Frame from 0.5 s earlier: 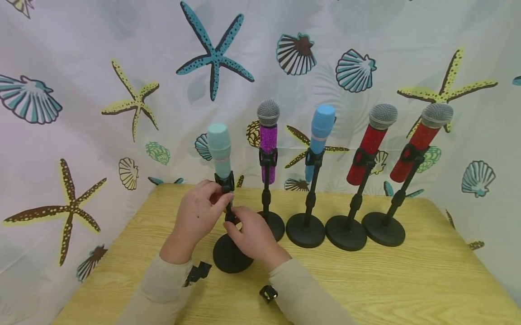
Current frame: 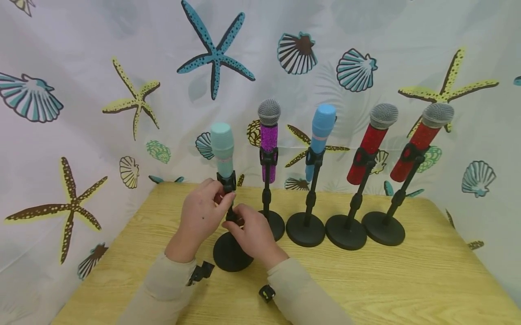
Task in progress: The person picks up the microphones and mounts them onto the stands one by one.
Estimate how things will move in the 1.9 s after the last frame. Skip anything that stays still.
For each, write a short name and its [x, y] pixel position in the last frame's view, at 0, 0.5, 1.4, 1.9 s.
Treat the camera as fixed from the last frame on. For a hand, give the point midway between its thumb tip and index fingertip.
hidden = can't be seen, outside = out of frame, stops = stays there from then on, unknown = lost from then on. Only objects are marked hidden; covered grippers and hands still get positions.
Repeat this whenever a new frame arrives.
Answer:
black stand with mint green microphone: [228, 190] [227, 192] [220, 181] [220, 171]
left hand: [232, 196] [232, 210] [228, 247] [227, 234]
right hand: [230, 218] [245, 234] [241, 247] [239, 234]

